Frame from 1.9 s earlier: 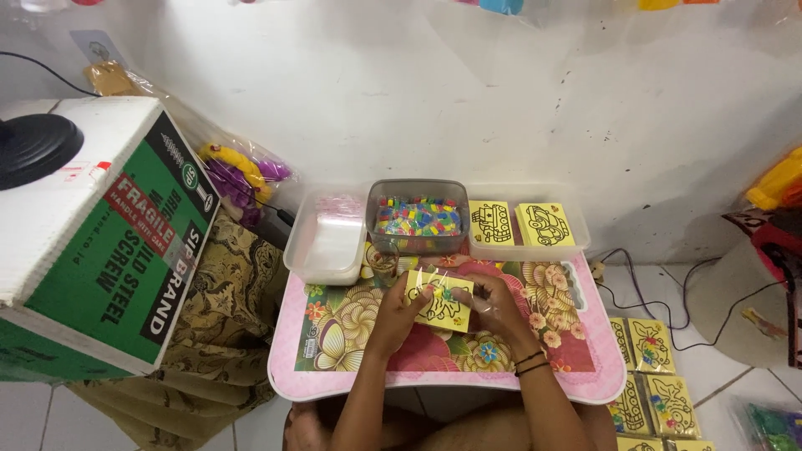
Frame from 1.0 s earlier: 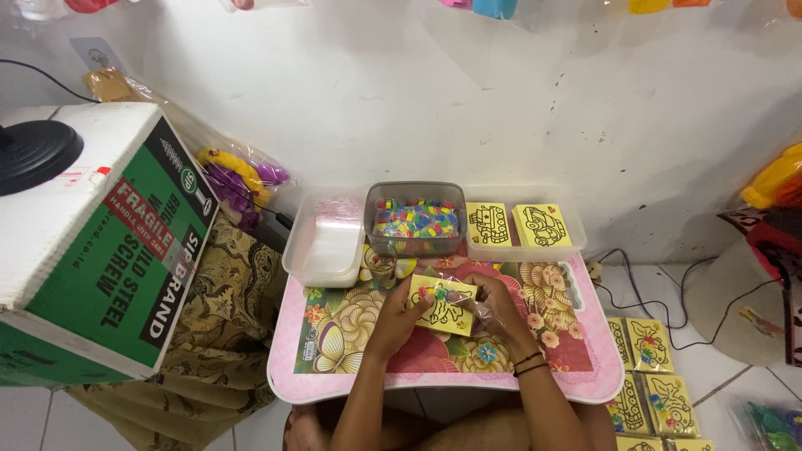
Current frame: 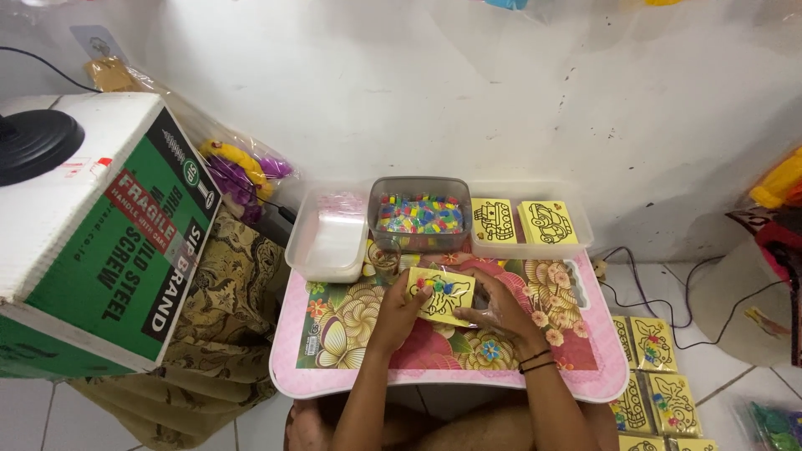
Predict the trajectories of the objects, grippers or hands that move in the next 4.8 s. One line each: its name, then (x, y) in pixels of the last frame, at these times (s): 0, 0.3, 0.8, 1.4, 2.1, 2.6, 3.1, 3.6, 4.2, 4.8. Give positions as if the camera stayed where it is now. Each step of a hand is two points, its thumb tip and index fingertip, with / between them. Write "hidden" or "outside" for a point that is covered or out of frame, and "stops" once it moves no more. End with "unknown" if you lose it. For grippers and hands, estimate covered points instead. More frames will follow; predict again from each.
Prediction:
bagged yellow fish card with colorful pieces: (441, 296) (440, 296) (439, 293) (460, 288) (464, 323) (457, 323) (457, 323) (451, 320) (460, 316) (462, 312)
right hand: (452, 316)/(453, 285) (449, 321)/(451, 286) (505, 285)/(488, 250) (498, 269)/(532, 240) (493, 277)/(502, 247) (475, 288)/(473, 271) (469, 294)/(471, 277) (469, 293)/(464, 287) (475, 283)/(474, 293) (479, 278)/(477, 289)

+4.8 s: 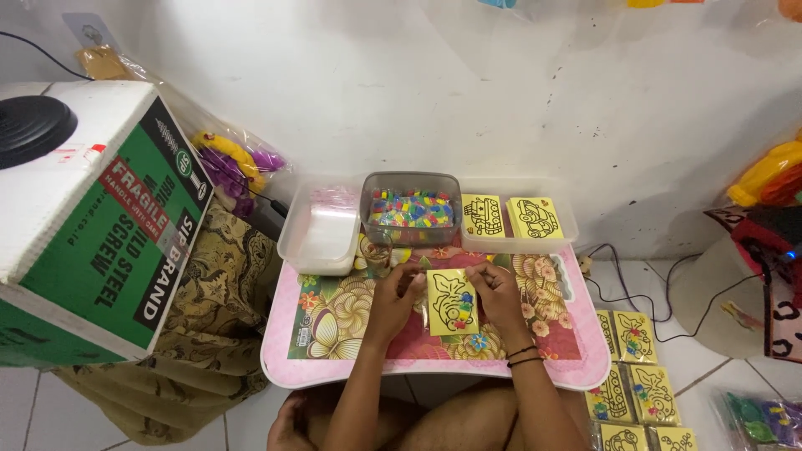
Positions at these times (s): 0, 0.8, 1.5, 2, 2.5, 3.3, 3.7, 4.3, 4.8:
bagged yellow fish card with colorful pieces: (452, 302) (454, 301) (452, 296) (455, 288) (458, 285) (467, 276) (465, 275) (464, 283) (518, 309)
left hand: (422, 275)/(425, 270) (425, 282)/(431, 276) (428, 281)/(430, 271) (426, 280)/(425, 264) (430, 281)/(432, 273) (428, 279)/(428, 254) (435, 283)/(423, 252) (429, 291)/(429, 270) (430, 282)/(431, 278)
right hand: (469, 270)/(467, 280) (469, 267)/(468, 280) (467, 282)/(475, 250) (470, 273)/(478, 250) (471, 272)/(476, 257) (489, 262)/(475, 255) (487, 261)/(474, 256) (472, 275)/(471, 264) (529, 308)/(522, 291)

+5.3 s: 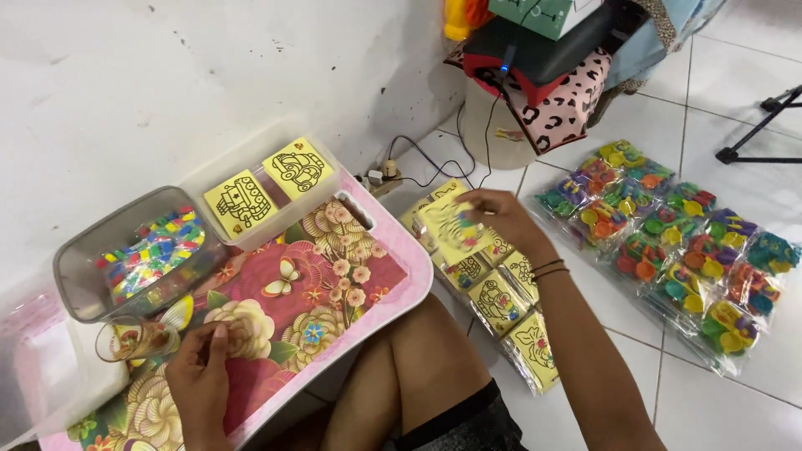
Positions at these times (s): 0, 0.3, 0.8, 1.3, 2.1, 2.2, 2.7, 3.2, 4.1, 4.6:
bagged yellow fish card with colorful pieces: (454, 228) (478, 247) (460, 258) (454, 259) (458, 279) stops
left hand: (221, 330)/(228, 328) (222, 329)/(228, 328) (216, 332)/(224, 329) (219, 332)/(226, 327) (217, 335)/(224, 330) (218, 333)/(226, 328) (218, 335)/(227, 330) (190, 350)/(205, 344) (115, 353)/(94, 368) (54, 332)/(45, 337)
right hand: (466, 220)/(455, 201) (481, 231)/(472, 224) (478, 262)/(458, 236) (440, 276)/(444, 249) (440, 224)/(451, 192) (420, 205)/(428, 172) (238, 292)/(247, 284) (234, 304)/(264, 305) (252, 290)/(279, 293) (252, 289)/(278, 293)

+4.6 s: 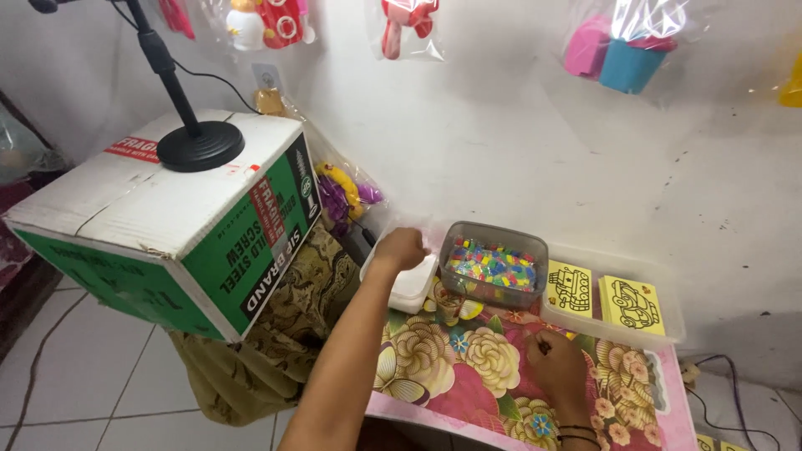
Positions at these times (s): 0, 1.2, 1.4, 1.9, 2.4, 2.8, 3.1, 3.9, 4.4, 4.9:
clear plastic bag: (424, 244) (531, 348) (525, 351) (523, 347) (523, 353) (520, 358) (522, 352) (525, 342) (518, 341) (526, 343)
left hand: (425, 252)/(416, 249) (521, 343)/(510, 309) (519, 347)/(516, 324) (510, 345)/(505, 347) (512, 348)/(505, 351) (515, 359)/(508, 355) (508, 345)/(511, 343) (490, 330)/(493, 324) (468, 310)/(489, 315) (505, 341)/(508, 347)
right hand: (529, 338)/(539, 359) (556, 335)/(550, 337) (554, 336)/(548, 338) (564, 336)/(554, 338) (567, 337)/(550, 344) (545, 342)/(535, 350) (570, 332)/(550, 342) (597, 338)/(560, 335) (564, 345)/(554, 335) (570, 344)/(560, 330)

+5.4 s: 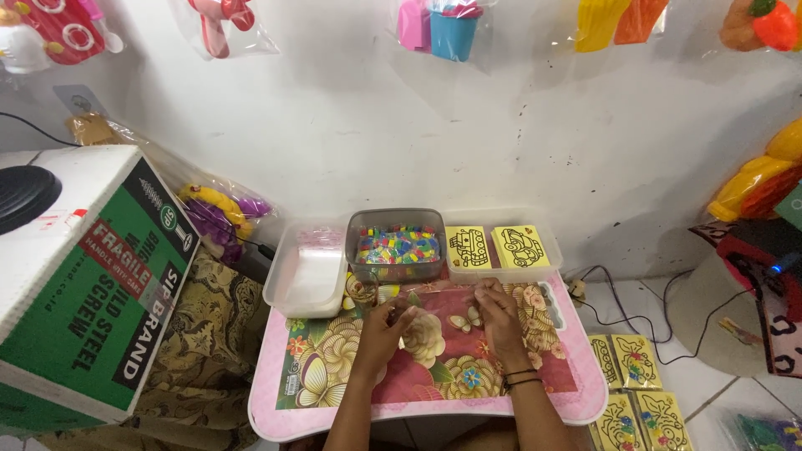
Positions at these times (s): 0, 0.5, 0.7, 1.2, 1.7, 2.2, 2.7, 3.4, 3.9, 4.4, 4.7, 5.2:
clear plastic bag: (440, 309) (437, 309) (437, 308) (437, 310) (436, 313) (436, 313) (427, 316) (431, 314) (430, 316) (426, 325) stops
yellow ship picture card: (467, 247) (467, 247) (467, 247) (467, 247) (467, 247) (467, 247) (467, 247) (467, 239) (475, 240) (520, 261) (500, 297) (500, 300)
left hand: (414, 311)/(418, 312) (409, 307)/(410, 315) (410, 305)/(405, 319) (409, 306)/(411, 310) (406, 307)/(409, 316) (411, 300)/(409, 310) (411, 309)/(407, 316) (412, 310)/(405, 315) (412, 309)/(408, 311) (411, 305)/(404, 314) stops
right hand: (480, 294)/(475, 289) (472, 301)/(467, 294) (476, 300)/(465, 292) (477, 295)/(463, 302) (483, 294)/(467, 299) (495, 285)/(484, 278) (484, 243)/(503, 254) (480, 243)/(490, 251) (491, 242)/(493, 240) (511, 279)/(554, 254) (508, 309)/(525, 297) (505, 312)/(535, 303)

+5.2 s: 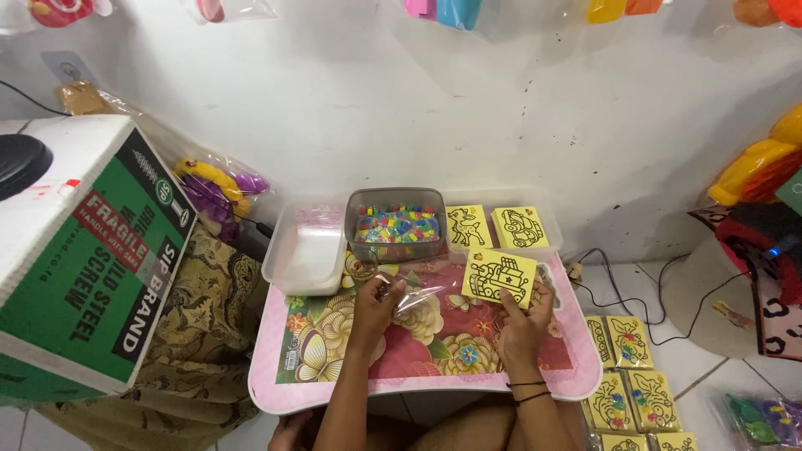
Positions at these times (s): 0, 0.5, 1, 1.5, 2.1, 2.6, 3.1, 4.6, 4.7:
yellow ship picture card: (499, 277) (488, 280) (477, 287) (470, 291) (460, 294) (446, 293) (429, 297) (415, 297) (414, 295)
left hand: (404, 283)/(401, 291) (405, 281)/(402, 290) (417, 293)/(419, 297) (415, 286)/(415, 295) (415, 291)/(418, 297) (410, 288)/(413, 294) (406, 285)/(409, 294) (402, 291)/(408, 283) (400, 290)/(405, 281)
right hand: (503, 289)/(532, 281) (499, 288)/(525, 272) (509, 287)/(516, 274) (475, 290)/(502, 272) (482, 288)/(492, 277) (485, 287)/(490, 277) (470, 296)/(474, 279) (468, 302)/(483, 266) (474, 299)/(494, 264)

